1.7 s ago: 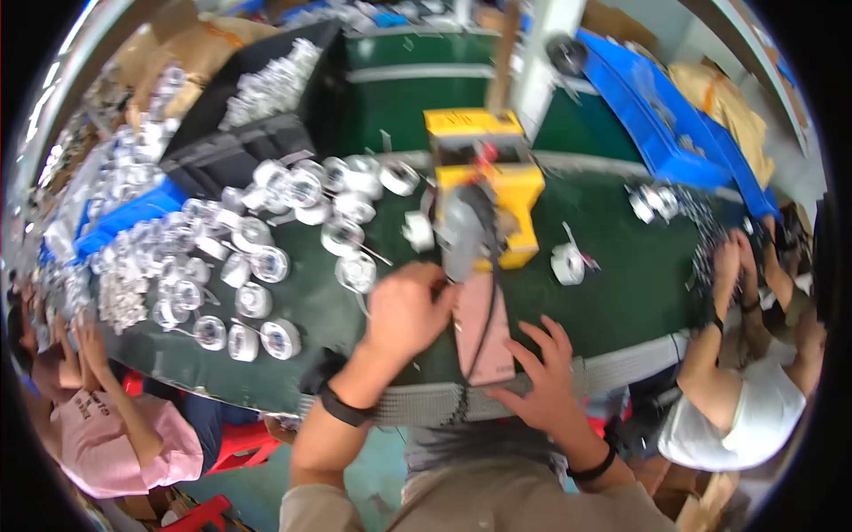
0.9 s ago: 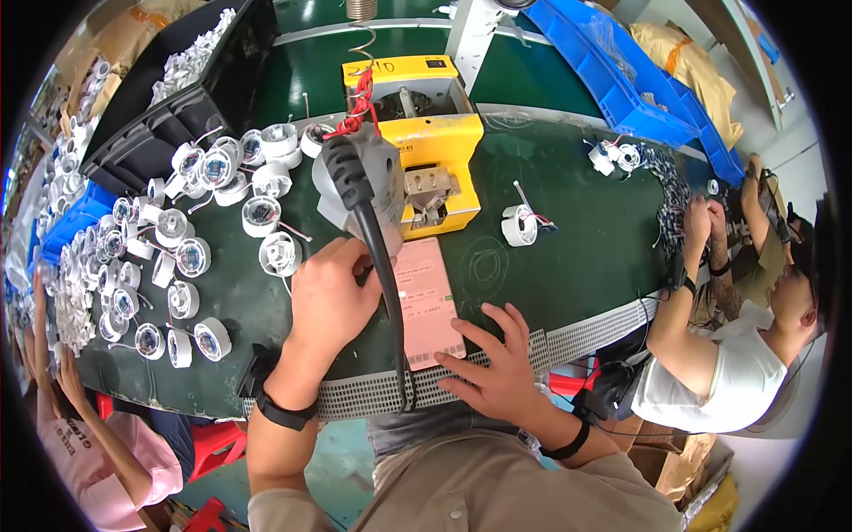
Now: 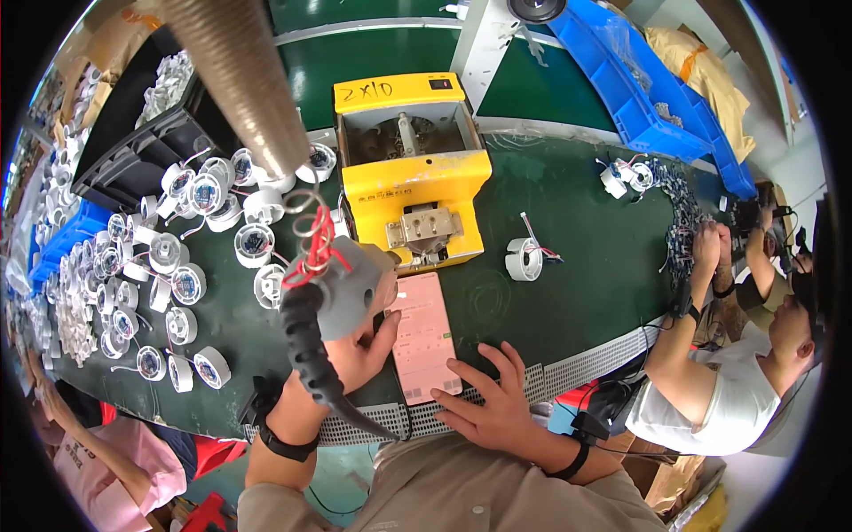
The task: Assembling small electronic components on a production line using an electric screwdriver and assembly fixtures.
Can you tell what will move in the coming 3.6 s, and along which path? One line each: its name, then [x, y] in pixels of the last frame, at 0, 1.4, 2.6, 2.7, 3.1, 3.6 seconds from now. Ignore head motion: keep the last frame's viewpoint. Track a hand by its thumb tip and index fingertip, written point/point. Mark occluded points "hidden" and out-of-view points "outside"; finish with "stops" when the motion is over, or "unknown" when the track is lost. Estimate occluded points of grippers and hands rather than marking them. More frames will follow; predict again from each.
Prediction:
round white housing with wires: [523, 261] [426, 328] [420, 338] [419, 337] [427, 345] [429, 342]
left hand: [392, 321]/[365, 346] [429, 356]/[424, 312] [401, 318]/[434, 302] [393, 314]/[430, 297] [432, 358]/[441, 301] [418, 353]/[434, 297]
right hand: [443, 417]/[439, 398] [424, 367]/[420, 294] [456, 332]/[466, 338] [455, 329]/[466, 335] [442, 339]/[448, 332] [459, 365]/[452, 344]

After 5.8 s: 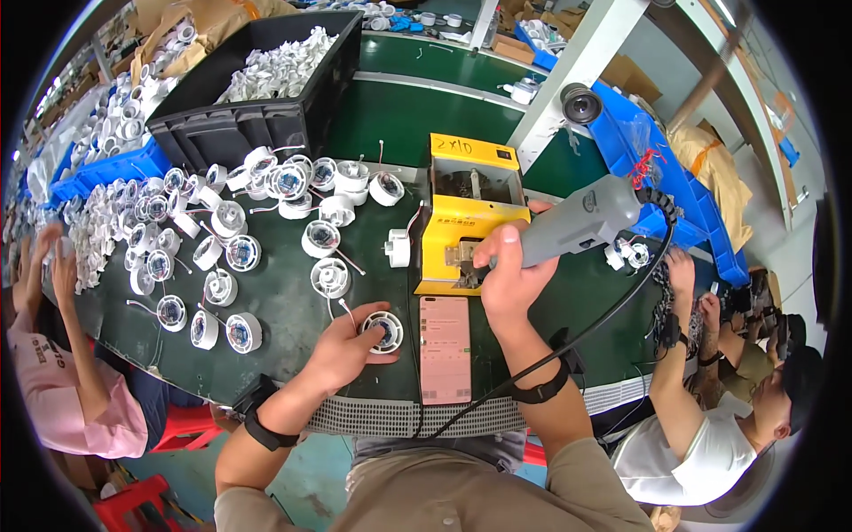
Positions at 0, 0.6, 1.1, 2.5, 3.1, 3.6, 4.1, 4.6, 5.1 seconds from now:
grey electric screwdriver: [570, 226] [498, 278] [480, 284] [430, 247] stops
round white housing with wires: [382, 331] [388, 332] [390, 330] [272, 283] stops
left hand: [384, 328]/[391, 308] [386, 326]/[394, 308] [387, 324]/[396, 308] [361, 340]/[365, 299] [425, 313]/[415, 278] [427, 307]/[413, 276] [421, 307]/[410, 282] [423, 308]/[402, 292] [424, 305]/[400, 288]
right hand: [509, 226]/[532, 198] [429, 303]/[448, 250] [413, 305]/[434, 256] [432, 392]/[438, 353] [441, 400]/[453, 358] [442, 394]/[455, 354] [458, 408]/[474, 370] [450, 414]/[466, 372] [424, 415]/[437, 375]

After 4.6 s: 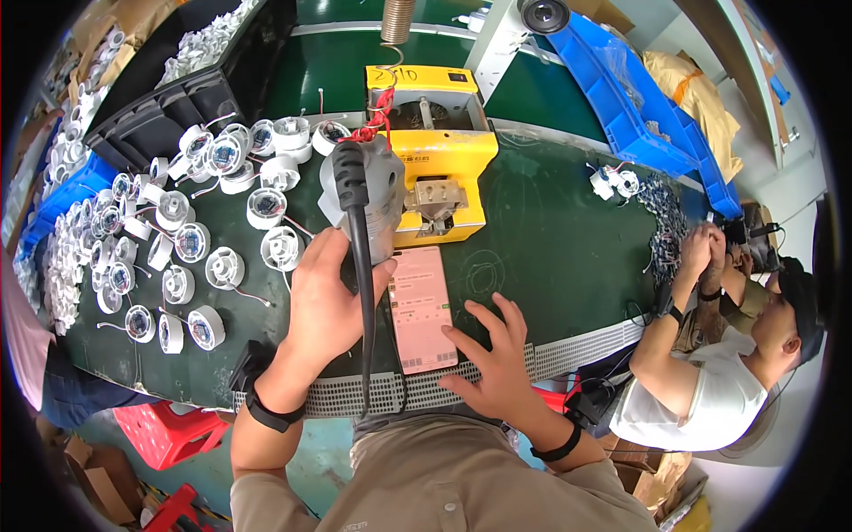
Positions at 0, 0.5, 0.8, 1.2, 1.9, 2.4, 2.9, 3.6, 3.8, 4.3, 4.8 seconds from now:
smartphone: [422, 309] [422, 309] [422, 309] [422, 309] [422, 309] [422, 309] [423, 311] [412, 301] [421, 296] [456, 286] [512, 271]
left hand: [387, 267]/[360, 253] [388, 264]/[357, 249] [386, 264]/[356, 247] [384, 264]/[355, 248] [384, 269]/[356, 240] [386, 267]/[360, 237] [384, 270]/[356, 242] [385, 267]/[361, 240] [385, 261]/[362, 236] [373, 256]/[356, 219] [372, 260]/[356, 239]
right hand: [438, 381]/[449, 331] [411, 384]/[417, 339] [412, 387]/[420, 342] [411, 386]/[422, 343] [416, 378]/[420, 340] [426, 355]/[436, 315] [424, 373]/[459, 304] [399, 339]/[440, 274] [409, 335]/[450, 273] [434, 318]/[478, 262] [485, 298]/[532, 255]

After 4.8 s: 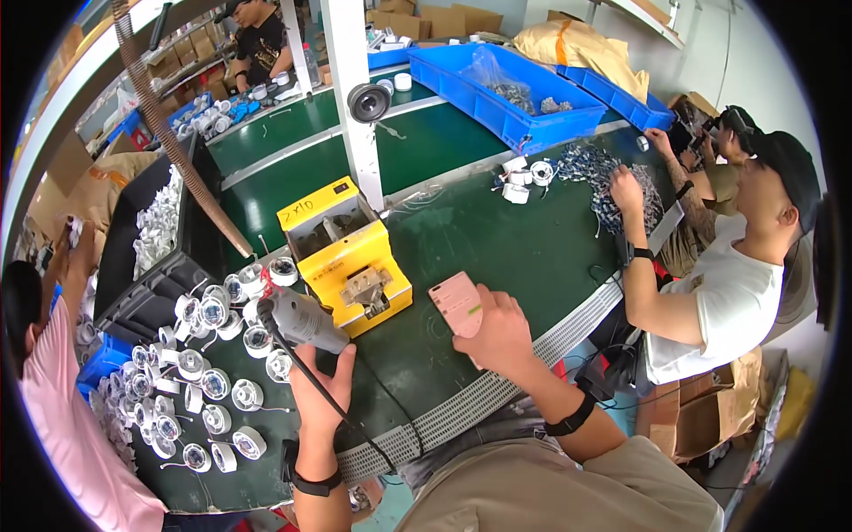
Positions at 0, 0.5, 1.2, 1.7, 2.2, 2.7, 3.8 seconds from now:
smartphone: [461, 309] [413, 252] stops
round white housing with wires: hidden hidden [486, 234] [439, 299] [402, 339] [402, 358] [392, 345]
round white housing with wires: hidden hidden [512, 218] [492, 255] stops
left hand: [348, 350]/[331, 339] [345, 361]/[324, 337] [317, 395]/[290, 379] [419, 381]/[419, 371] [401, 350]/[387, 318] [418, 384]/[388, 325] [367, 343]/[385, 320]
right hand: [459, 338]/[481, 284] [469, 212]/[494, 181] [483, 253]/[487, 225] [447, 312]/[452, 273] [414, 355]/[416, 320] [408, 317]/[403, 318] [415, 340]/[412, 330]

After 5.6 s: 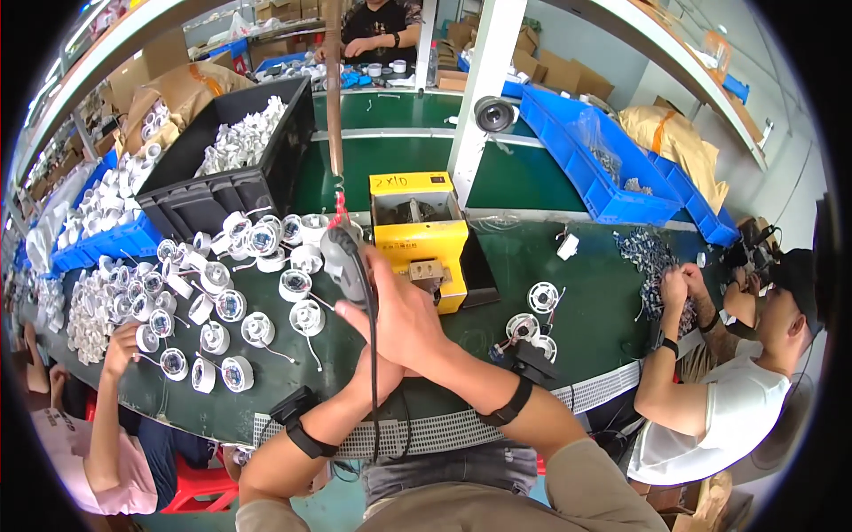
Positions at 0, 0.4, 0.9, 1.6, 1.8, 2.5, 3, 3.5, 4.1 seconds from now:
grey electric screwdriver: [347, 263] [505, 226] [492, 219] [488, 215] [491, 211] [483, 260] [471, 268] [467, 271] [360, 257]
round white housing with wires: hidden [421, 344] [419, 343] [418, 341] [426, 338] [407, 338] [413, 342] [418, 339] [386, 350]
left hand: [419, 332]/[420, 314] [421, 341]/[425, 326] [418, 340]/[423, 324] [414, 338]/[418, 322] [422, 338]/[428, 322] [405, 331]/[413, 320] [409, 335]/[417, 324] [416, 334]/[422, 324] [393, 351]/[383, 353]
right hand: [351, 311]/[376, 249] [461, 237]/[483, 203] [453, 234]/[466, 206] [447, 230]/[461, 203] [456, 230]/[466, 209] [443, 284]/[448, 249] [436, 290]/[442, 259] [426, 305]/[431, 269] [504, 351]/[498, 307]

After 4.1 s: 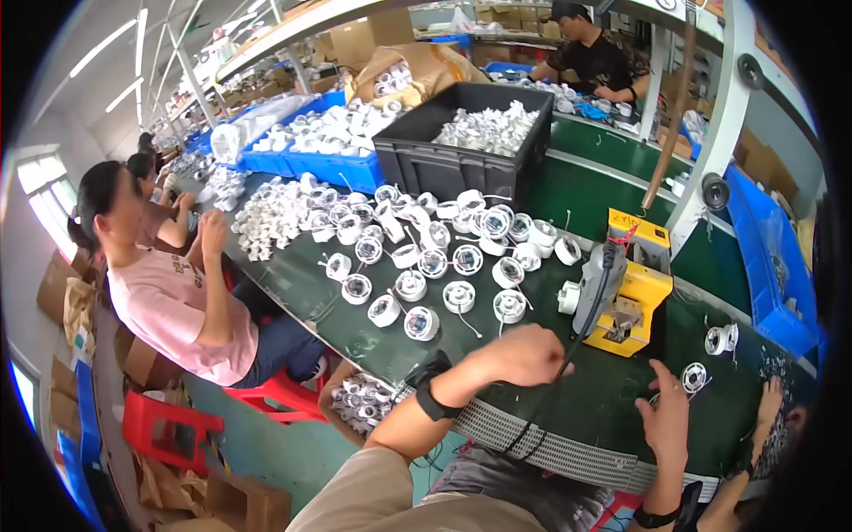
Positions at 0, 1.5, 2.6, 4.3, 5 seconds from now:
round white housing with wires: hidden [613, 345] [601, 355] [601, 360] [613, 360]
left hand: [565, 365]/[554, 364] [586, 340]/[599, 331] [577, 335]/[593, 336] [591, 346]/[610, 338] [594, 362]/[609, 330]
right hand: [641, 409]/[657, 367] [600, 366]/[623, 339] [589, 376]/[597, 379] [604, 373]/[605, 360] [598, 368]/[610, 349]

